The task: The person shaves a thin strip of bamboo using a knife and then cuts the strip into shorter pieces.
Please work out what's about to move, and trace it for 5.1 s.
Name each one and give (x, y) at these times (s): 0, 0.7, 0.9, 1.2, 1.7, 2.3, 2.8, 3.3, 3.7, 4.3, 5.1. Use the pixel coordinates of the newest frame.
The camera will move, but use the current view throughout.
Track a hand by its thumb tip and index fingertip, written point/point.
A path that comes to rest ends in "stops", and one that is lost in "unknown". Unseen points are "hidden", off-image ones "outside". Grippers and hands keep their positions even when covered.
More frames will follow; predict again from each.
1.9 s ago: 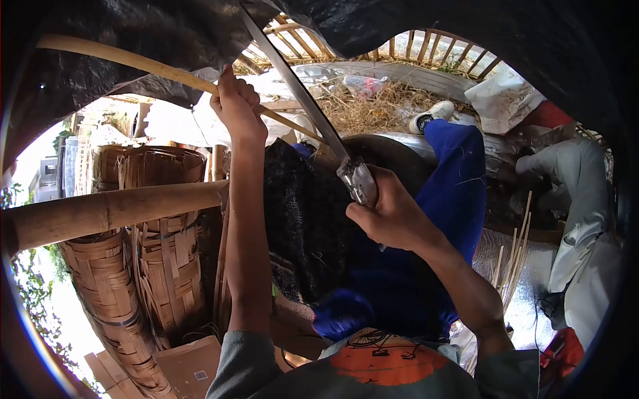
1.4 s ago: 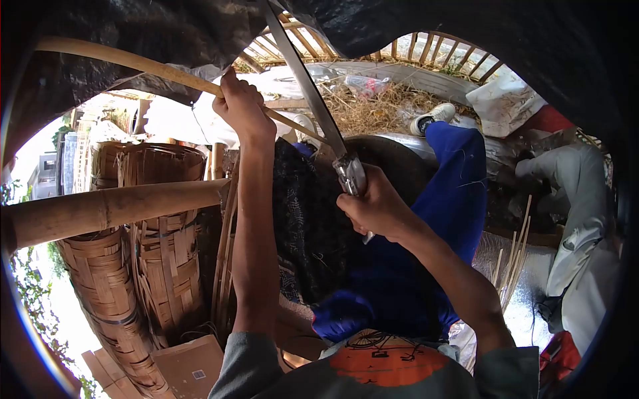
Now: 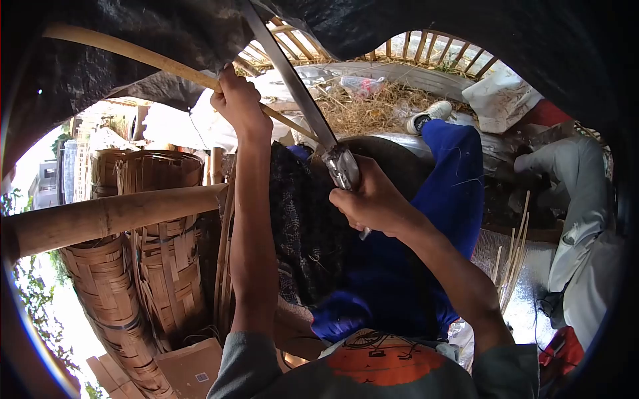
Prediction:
long thin bamboo strip: (203, 79) (199, 87) (202, 81) (193, 83) (193, 82) (190, 90) (187, 88) (197, 84) (194, 82) (184, 76) (188, 73)
long knife with metal handle: (312, 113) (324, 152) (306, 116) (329, 154) (322, 142) (326, 156) (322, 138) (314, 106) (334, 103) (313, 120) (335, 147)
left hand: (229, 67)/(231, 95) (222, 68)/(225, 91) (224, 68)/(229, 94) (218, 67)/(221, 91) (216, 71)/(219, 95) (210, 76)/(215, 98) (207, 80)/(219, 99) (213, 69)/(220, 90) (213, 69)/(217, 88) (202, 68)/(206, 76) (204, 61)/(209, 76)
right hand: (334, 197)/(337, 186) (344, 207)/(346, 203) (341, 183)/(344, 172) (346, 210)/(349, 207) (342, 210)/(347, 206) (347, 214)/(348, 210) (350, 206)/(351, 198) (343, 179)/(346, 176) (361, 157)/(366, 159) (348, 179)/(350, 176) (373, 183)/(373, 179)

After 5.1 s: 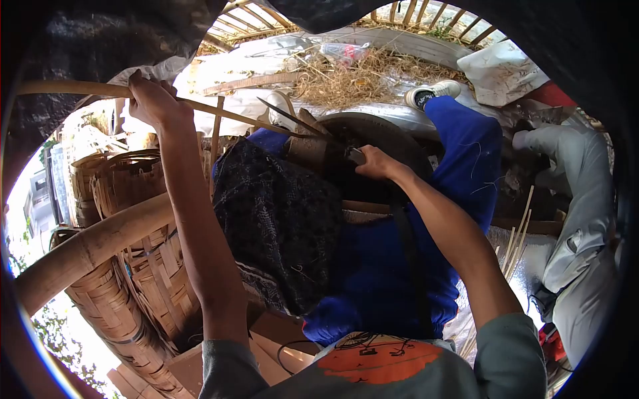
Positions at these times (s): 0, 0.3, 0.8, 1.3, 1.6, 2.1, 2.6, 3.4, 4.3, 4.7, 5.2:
long thin bamboo strip: (122, 91) (116, 102) (117, 100) (114, 126) (126, 116) (131, 105) (143, 85) hidden (141, 85) (139, 80) (139, 79)
long knife with metal handle: (315, 131) (337, 157) (311, 126) (306, 101) (298, 109) (286, 118) (277, 103) (279, 90) (286, 103) (282, 91) (286, 119)
left hand: (139, 70)/(146, 87) (132, 87)/(140, 99) (137, 76)/(141, 108) (124, 97)/(144, 129) (142, 82)/(154, 120) (156, 76)/(160, 111) (174, 59)/(173, 96) unknown
right hand: (360, 170)/(360, 164) (366, 180)/(366, 176) (354, 165)/(354, 158) (353, 163)/(361, 160) (345, 187)/(351, 180) (332, 197)/(338, 186) (319, 196)/(327, 188) (321, 191)/(321, 176) (312, 207)/(316, 197) (315, 198)/(319, 190) (311, 208)/(315, 202)

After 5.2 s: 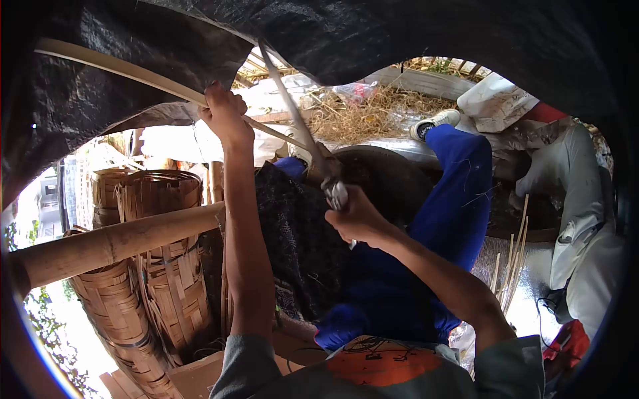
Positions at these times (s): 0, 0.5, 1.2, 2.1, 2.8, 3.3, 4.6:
long thin bamboo strip: (195, 97) (202, 85) (191, 96) (194, 105) (195, 107) (193, 104) (190, 100)
long knife with metal handle: (310, 143) (310, 168) (328, 140) (296, 127) (316, 163) (316, 162) (307, 130)
right hand: (329, 216)/(333, 211) (331, 222)/(333, 218) (348, 199)/(357, 193) (335, 192)/(334, 185) (339, 219)/(343, 211) (342, 213)/(346, 207) (335, 198)/(331, 184)

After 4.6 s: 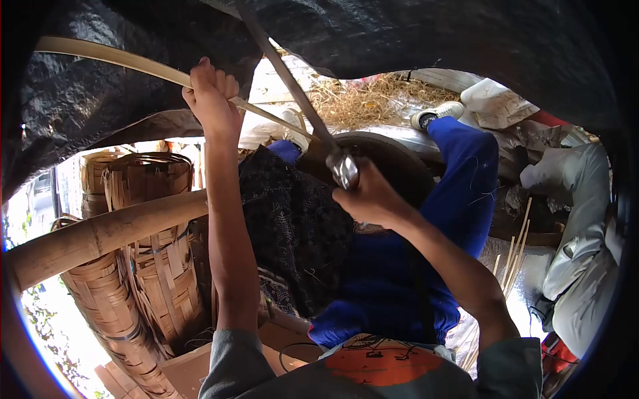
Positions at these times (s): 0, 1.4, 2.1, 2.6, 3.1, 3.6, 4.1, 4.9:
long thin bamboo strip: (180, 78) (183, 75) (178, 77) (169, 88) (157, 104) (142, 102) (137, 101) (94, 114)
long knife with metal handle: (310, 115) (342, 120) (314, 134) (317, 115) (340, 115) (375, 133) (377, 144) (350, 164)
left hand: (207, 57)/(203, 94) (208, 54)/(205, 85) (200, 56)/(199, 90) (189, 67)/(192, 98) (151, 106)/(179, 107) (171, 111)/(184, 105) (173, 112)/(180, 108) (115, 85)/(120, 129)
right hand: (338, 191)/(334, 175) (371, 175)/(377, 171) (351, 188)/(354, 186) (349, 166)/(350, 163) (367, 163)/(372, 163) (395, 200)/(400, 199) (399, 228)/(403, 229) (380, 265)/(386, 265)

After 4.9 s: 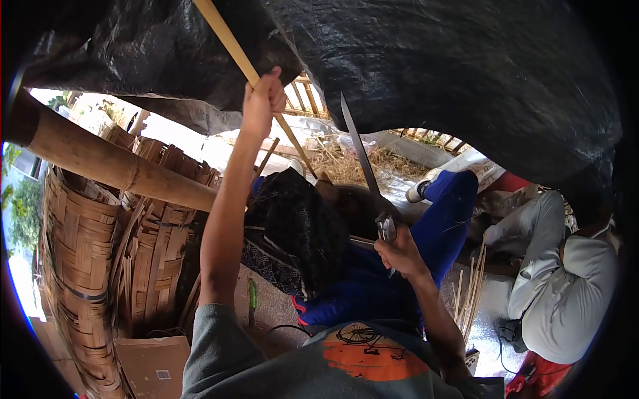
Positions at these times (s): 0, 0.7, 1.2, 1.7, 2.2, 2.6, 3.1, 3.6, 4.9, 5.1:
long thin bamboo strip: (250, 74) (266, 91) (252, 84) (251, 82) (246, 83) (243, 73) (239, 73) (247, 79) (276, 59) (283, 58)
long knife with metal handle: (367, 172) (370, 172) (377, 171) (370, 172) (356, 172) (340, 157) (332, 165) (370, 142) (350, 170) (348, 169)
left hand: (275, 69)/(263, 93) (296, 92)/(283, 109) (280, 82)/(264, 104) (224, 72)/(259, 99) (225, 78)/(261, 106) (231, 72)/(261, 102) (233, 74)/(264, 103) (229, 72)/(265, 103) (273, 60)/(295, 90) (273, 55)/(296, 75)
right hand: (378, 242)/(381, 244) (386, 233)/(382, 226) (388, 229)/(385, 222) (371, 239)/(369, 227) (383, 230)/(384, 224) (356, 218)/(362, 211) (354, 221)/(357, 215) (383, 210)/(383, 203) (368, 237)/(369, 229) (365, 235)/(365, 230)

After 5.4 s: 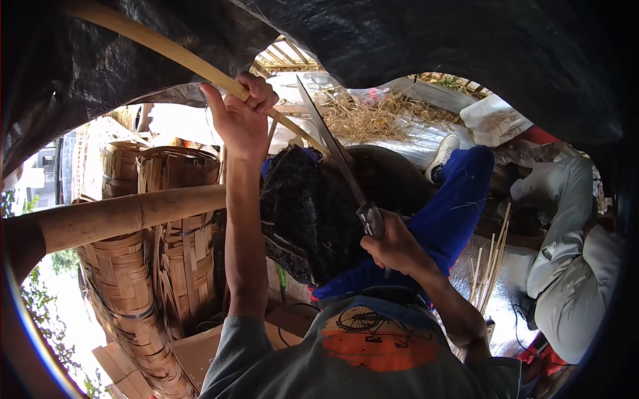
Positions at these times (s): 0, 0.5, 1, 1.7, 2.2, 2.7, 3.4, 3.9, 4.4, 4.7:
long thin bamboo strip: (225, 82) (217, 99) (209, 103) (219, 99) (218, 103) (212, 106) (215, 96) (221, 93) (208, 102) (227, 113)
long knife with metal handle: (343, 168) (349, 147) (346, 131) (345, 148) (354, 151) (330, 178) (357, 144) (347, 166) (324, 170) (365, 136)
left hand: (199, 85)/(249, 96) (222, 89)/(236, 123) (213, 93)/(228, 125) (234, 93)/(241, 131) (231, 93)/(237, 131) (216, 96)/(232, 130) (207, 89)/(237, 123) (219, 80)/(246, 107) (207, 104)/(231, 110) (233, 115)/(252, 127)
right hand: (366, 241)/(366, 233) (370, 232)/(371, 223) (363, 222)/(371, 211) (376, 217)/(383, 210) (375, 231)/(382, 222) (349, 238)/(355, 228) (374, 224)/(381, 212) (365, 242)/(371, 231) (341, 240)/(348, 229) (363, 219)/(372, 207)

